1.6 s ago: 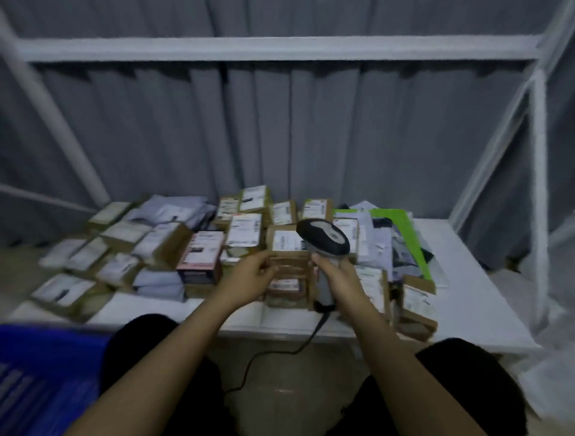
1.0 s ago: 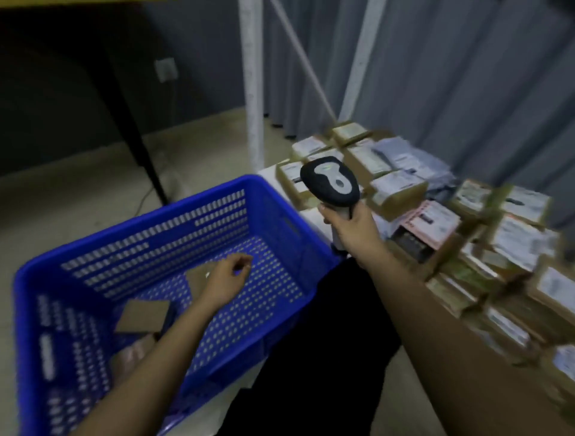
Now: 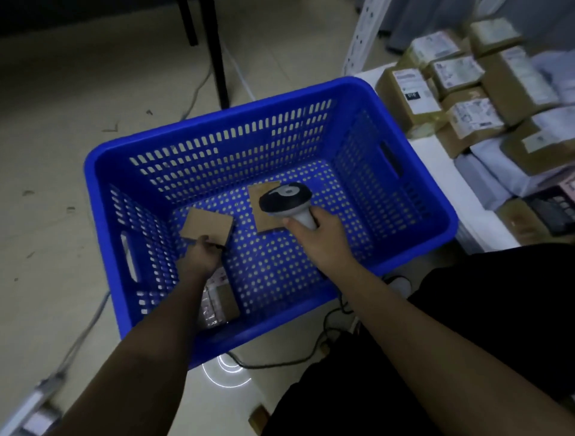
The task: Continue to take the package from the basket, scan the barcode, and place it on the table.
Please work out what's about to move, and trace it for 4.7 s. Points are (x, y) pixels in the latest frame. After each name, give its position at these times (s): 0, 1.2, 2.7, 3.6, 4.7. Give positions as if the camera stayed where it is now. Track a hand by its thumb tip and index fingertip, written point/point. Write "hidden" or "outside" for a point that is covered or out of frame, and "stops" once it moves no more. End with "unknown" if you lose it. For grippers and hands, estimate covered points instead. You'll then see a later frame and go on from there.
handheld barcode scanner: (289, 205) (329, 204) outside outside outside
cardboard box marked 4-3-2: (207, 227) (235, 196) outside outside outside
left hand: (219, 242)/(206, 243) (249, 205)/(214, 190) outside outside outside
right hand: (286, 220)/(290, 221) (324, 204)/(321, 212) outside outside outside

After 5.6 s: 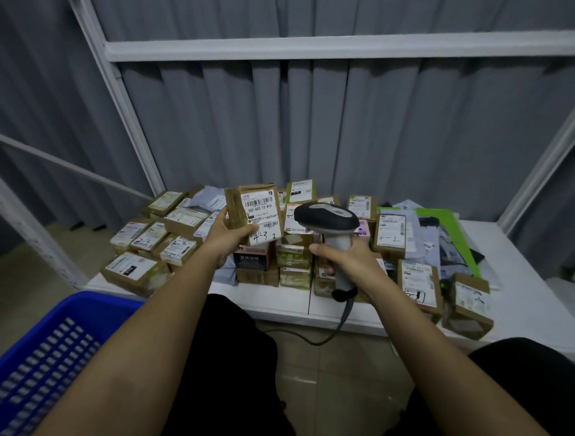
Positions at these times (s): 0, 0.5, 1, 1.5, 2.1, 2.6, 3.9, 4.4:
handheld barcode scanner: (331, 229) (338, 228) (371, 228) (503, 247) outside outside (563, 288) (568, 293)
cardboard box marked 4-3-2: (255, 215) (253, 214) (281, 212) (401, 220) (531, 255) (535, 295) (534, 290) (526, 296)
small cardboard box with white label marked 2: (470, 305) (470, 305) (470, 305) (470, 305) (470, 305) (470, 305) (462, 297) (462, 292)
left hand: (257, 228)/(236, 208) (257, 225)/(235, 206) (281, 223)/(262, 204) (396, 228)/(368, 210) (526, 263)/(509, 257) (527, 298)/(511, 277) (487, 331)/(475, 300) (480, 312)/(453, 305)
right hand: (310, 247)/(317, 246) (315, 241)/(321, 242) (349, 238)/(355, 239) (479, 246)/(486, 257) outside outside (540, 291)/(546, 299) (539, 293)/(553, 300)

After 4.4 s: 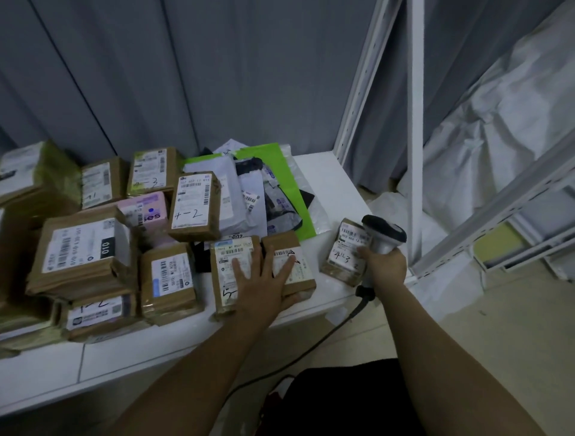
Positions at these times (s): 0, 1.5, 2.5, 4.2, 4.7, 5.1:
handheld barcode scanner: (383, 240) (334, 227) hidden hidden hidden outside
cardboard box marked 4-3-2: (349, 252) (316, 259) hidden hidden hidden hidden
left hand: (303, 292)/(284, 280) (251, 263)/(251, 239) outside unknown
right hand: (358, 247)/(372, 249) (317, 242)/(325, 246) unknown

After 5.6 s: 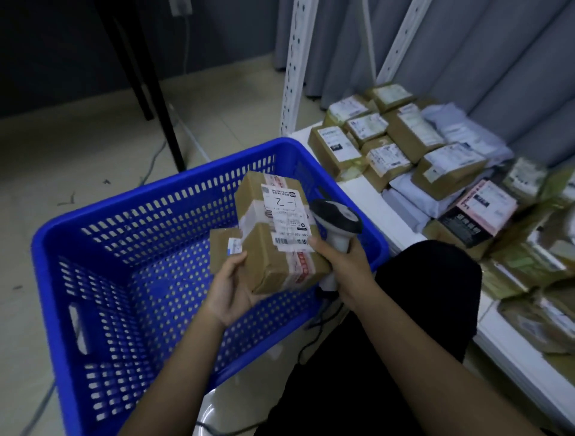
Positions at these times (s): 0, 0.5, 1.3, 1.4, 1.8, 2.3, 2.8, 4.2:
handheld barcode scanner: (337, 227) (350, 215) (446, 207) (446, 207) (444, 218) (434, 231) (444, 188) outside
cardboard box with red-and-white tape marked 1-2: (279, 232) (300, 222) (384, 251) (387, 250) (384, 243) (385, 242) (370, 176) (429, 141)
left hand: (253, 249)/(272, 241) (284, 244)/(287, 235) (370, 243)/(374, 207) (376, 234)/(364, 191) (361, 251)/(317, 216) (389, 243)/(364, 201) (366, 198)/(345, 148) (433, 163)/(413, 123)
right hand: (307, 238)/(326, 225) (325, 235)/(344, 214) (419, 223)/(441, 209) (421, 221)/(443, 208) (422, 226)/(438, 222) (405, 241)/(425, 236) (429, 199)/(429, 195) (554, 188)/(560, 201)

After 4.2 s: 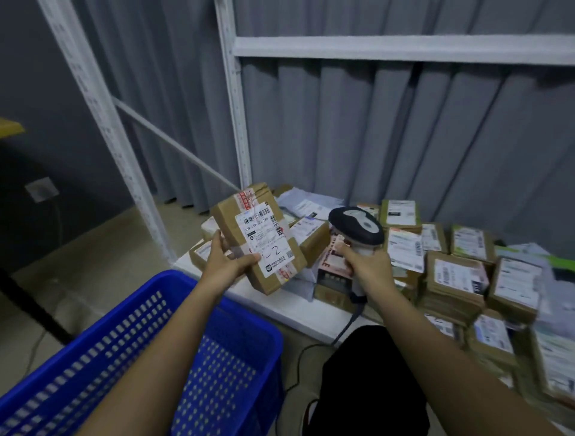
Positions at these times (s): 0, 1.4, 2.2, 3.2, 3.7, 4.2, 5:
handheld barcode scanner: (358, 234) (321, 244) (188, 344) (205, 309) (327, 201) (533, 228) (488, 224)
cardboard box with red-and-white tape marked 1-2: (259, 237) (343, 247) stops
flat cardboard box with small blue-and-white label: (138, 418) (138, 418) (138, 415) (174, 380) (246, 246) (453, 226) (391, 206)
left hand: (259, 258)/(235, 233) (225, 294)/(228, 283) (168, 428)/outside (195, 402)/(147, 395) (261, 301)/(201, 248) (433, 264)/(432, 194) (370, 218)/(361, 208)
right hand: (339, 244)/(347, 251) (306, 256)/(312, 250) (185, 355)/(188, 362) (199, 321)/(204, 325) (310, 215)/(320, 216) (494, 229)/(495, 229) (466, 227)/(473, 229)

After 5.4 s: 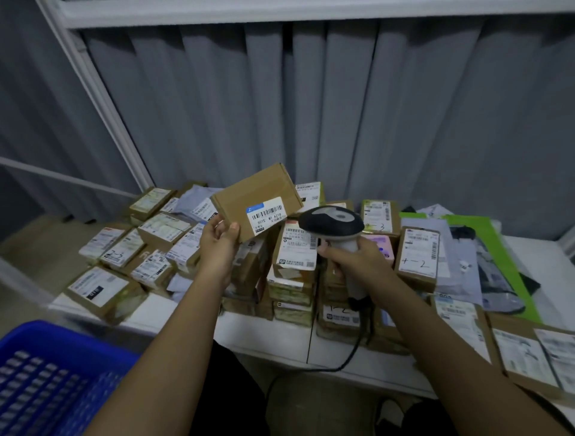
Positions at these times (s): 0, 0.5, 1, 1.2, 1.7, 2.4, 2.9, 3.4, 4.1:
handheld barcode scanner: (335, 233) (355, 234) (368, 229) (389, 217) (345, 203) (466, 216) (471, 224) (433, 207) (96, 299)
flat cardboard box with small blue-and-white label: (257, 201) (259, 202) (253, 198) (230, 195) (171, 207) (381, 185) (396, 211) (401, 207) (315, 282)
left hand: (235, 225)/(225, 216) (235, 224)/(223, 214) (230, 222)/(220, 217) (213, 219)/(195, 220) (162, 222)/(142, 231) (355, 187)/(353, 183) (363, 207)/(366, 197) (362, 206)/(368, 201) outside
right hand: (318, 247)/(326, 251) (329, 248)/(340, 252) (343, 240)/(351, 251) (364, 225)/(372, 236) (323, 210)/(330, 219) (438, 223)/(444, 227) (445, 224)/(449, 232) (413, 208)/(411, 220) (37, 337)/(92, 301)

